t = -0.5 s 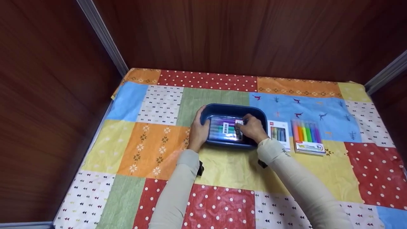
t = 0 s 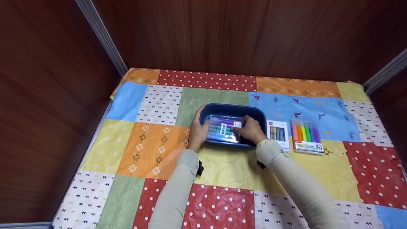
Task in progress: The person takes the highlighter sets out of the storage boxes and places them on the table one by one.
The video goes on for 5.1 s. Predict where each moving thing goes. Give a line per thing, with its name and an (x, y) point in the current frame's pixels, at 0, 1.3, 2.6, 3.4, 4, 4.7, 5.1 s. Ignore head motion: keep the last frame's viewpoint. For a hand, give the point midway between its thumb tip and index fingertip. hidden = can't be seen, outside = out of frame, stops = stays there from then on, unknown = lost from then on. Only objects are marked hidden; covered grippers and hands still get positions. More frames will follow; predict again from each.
clear pack of blue, green and purple highlighters: (223, 129) (222, 127) (229, 121) (247, 105) (266, 102) (284, 103) (292, 108)
right hand: (240, 124) (234, 117) (242, 112) (265, 98) (283, 99) (302, 104) (309, 109)

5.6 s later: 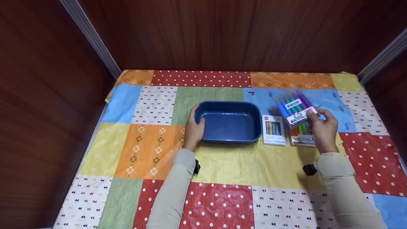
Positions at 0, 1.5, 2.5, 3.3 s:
clear pack of blue, green and purple highlighters: (296, 108) (322, 118) (335, 128) (334, 130)
right hand: (312, 108) (337, 122) (350, 134) (350, 137)

